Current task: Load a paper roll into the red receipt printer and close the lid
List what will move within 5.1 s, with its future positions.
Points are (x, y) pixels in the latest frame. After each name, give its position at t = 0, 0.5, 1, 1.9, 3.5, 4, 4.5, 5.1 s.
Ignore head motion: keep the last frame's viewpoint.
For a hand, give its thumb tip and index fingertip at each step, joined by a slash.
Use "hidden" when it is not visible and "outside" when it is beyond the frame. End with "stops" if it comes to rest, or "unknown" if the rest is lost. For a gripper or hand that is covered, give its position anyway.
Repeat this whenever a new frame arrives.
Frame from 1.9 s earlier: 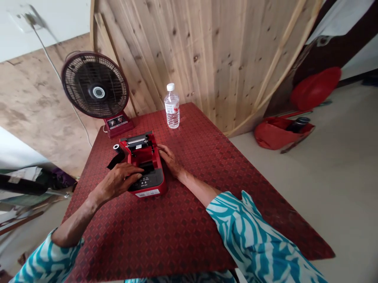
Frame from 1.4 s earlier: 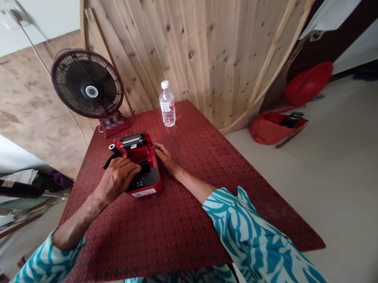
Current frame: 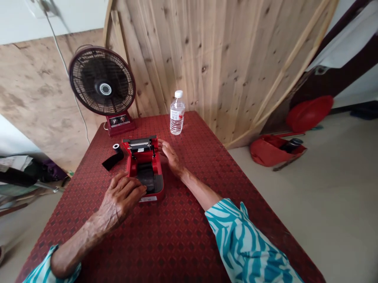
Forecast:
left hand: (140, 191)/(147, 189) (140, 196)/(147, 192) (122, 173)/(123, 164) (122, 169)/(130, 161) (137, 170)/(140, 165) (129, 164)/(133, 160) (125, 174)/(128, 168) (126, 175)/(129, 168)
right hand: (162, 145)/(156, 140) (162, 149)/(156, 154) (157, 157)/(152, 152) (161, 155)/(156, 148) (162, 151)/(156, 148) stops

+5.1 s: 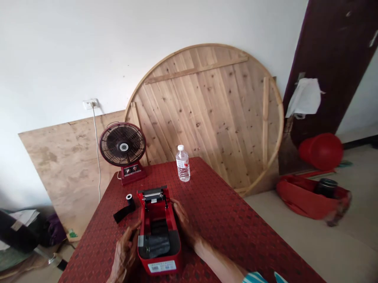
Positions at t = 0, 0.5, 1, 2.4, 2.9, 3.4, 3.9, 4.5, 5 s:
red receipt printer with black lid: (158, 233) (153, 225) (158, 222) (158, 228) (157, 227) (158, 229) (159, 226) (159, 231) (160, 230)
left hand: (140, 230)/(142, 222) (139, 233)/(140, 222) outside (142, 219)/(143, 211) (141, 216)/(145, 210) (142, 233)/(143, 214) (155, 261)/(160, 247) (151, 255)/(152, 235) (139, 240)/(145, 232)
right hand: (176, 203)/(168, 199) (176, 201)/(168, 199) (181, 173)/(168, 171) (173, 204)/(168, 196) (173, 203)/(168, 196) (174, 199)/(168, 190) (174, 199)/(168, 190) (169, 206)/(171, 212) (170, 209)/(166, 201)

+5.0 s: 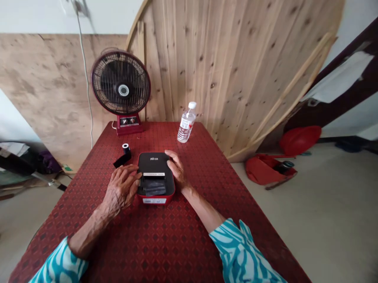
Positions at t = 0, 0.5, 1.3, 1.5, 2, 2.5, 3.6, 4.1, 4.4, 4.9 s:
black paper roll with white core: (155, 174) (155, 174) (155, 174) (155, 174) (155, 174) (152, 169) (100, 161) (109, 172) stops
black paper roll with white core: (126, 149) (126, 149) (126, 149) (126, 149) (126, 149) (126, 149) (126, 149) (126, 149) (127, 148) (115, 146)
left hand: (137, 183)/(143, 177) (136, 180)/(138, 166) (139, 181)/(140, 165) (139, 181)/(141, 165) (140, 175)/(138, 162) (154, 166)/(158, 167) (104, 162)/(101, 156) (115, 152)/(114, 150) (128, 152)/(129, 146) (116, 147)/(114, 144)
right hand: (169, 163)/(165, 155) (171, 161)/(164, 158) (172, 160)/(164, 159) (174, 160)/(166, 157) (174, 159)/(166, 156) (175, 158)/(167, 155) (173, 159)/(167, 156) stops

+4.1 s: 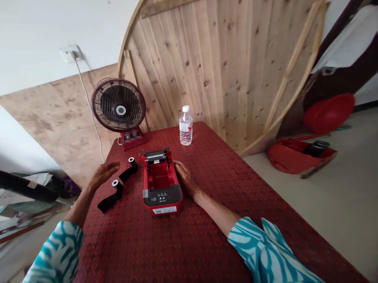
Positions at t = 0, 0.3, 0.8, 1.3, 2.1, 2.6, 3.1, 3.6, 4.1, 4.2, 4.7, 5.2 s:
black paper roll with white core: (133, 164) (133, 162) (117, 163) (161, 177) (161, 182) stops
left hand: (121, 168)/(121, 165) (135, 165)/(135, 159) (119, 163)/(117, 160) (164, 182)/(166, 175) (160, 204)/(158, 186) (157, 197)/(160, 195) (155, 202)/(160, 199) (140, 196)/(151, 189) (140, 189)/(142, 178) (144, 191)/(145, 178) stops
right hand: (176, 165)/(171, 162) (177, 165)/(170, 162) (176, 165)/(171, 162) (175, 166)/(170, 162) (175, 166)/(170, 162) (176, 158)/(170, 152) (173, 165)/(173, 170) (173, 168)/(169, 163) (176, 166)/(170, 163) (175, 166)/(169, 164) (175, 166)/(168, 164) (177, 166)/(171, 162)

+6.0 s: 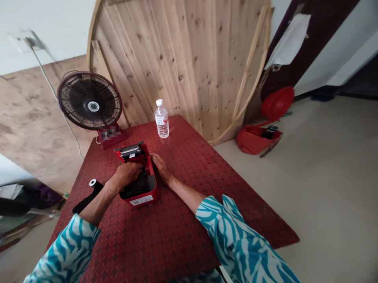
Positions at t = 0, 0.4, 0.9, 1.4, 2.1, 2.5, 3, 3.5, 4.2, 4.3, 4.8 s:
black paper roll with white core: (95, 186) (95, 186) (95, 186) (95, 186) (96, 183) (131, 173) (139, 173) stops
black paper roll with white core: (138, 173) (137, 169) (114, 169) stops
left hand: (143, 171)/(145, 170) (137, 175)/(142, 163) (113, 170)/(112, 167) (91, 185)/(92, 178) (96, 187)/(97, 182) (130, 177)/(133, 168) (136, 174)/(140, 168) (133, 182)/(136, 176) (134, 193)/(138, 190) (135, 196)/(138, 191) (133, 197)/(136, 189)
right hand: (153, 156)/(148, 155) (153, 156)/(148, 155) (153, 157)/(149, 155) (153, 158)/(149, 155) (152, 158)/(149, 155) (152, 158)/(148, 155) (151, 159)/(148, 155) (152, 158)/(148, 155) (152, 152)/(150, 146) (150, 150)/(147, 145) (149, 161)/(149, 162)

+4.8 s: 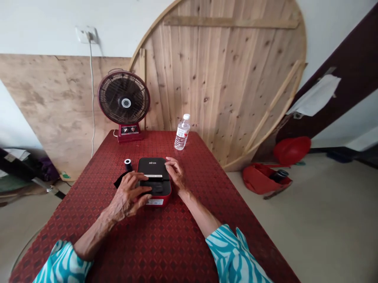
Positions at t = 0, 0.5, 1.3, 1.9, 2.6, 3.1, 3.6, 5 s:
black paper roll with white core: (153, 175) (153, 175) (153, 175) (153, 175) (153, 175) (151, 175) (142, 162) (120, 171)
black paper roll with white core: (128, 165) (128, 165) (128, 165) (128, 165) (128, 165) (128, 165) hidden (124, 157)
left hand: (147, 194)/(151, 188) (138, 184)/(145, 180) (137, 179)/(138, 169) (139, 181)/(139, 168) (138, 178)/(138, 166) (152, 175)/(157, 176) (140, 168)/(144, 157) (126, 160)/(124, 156)

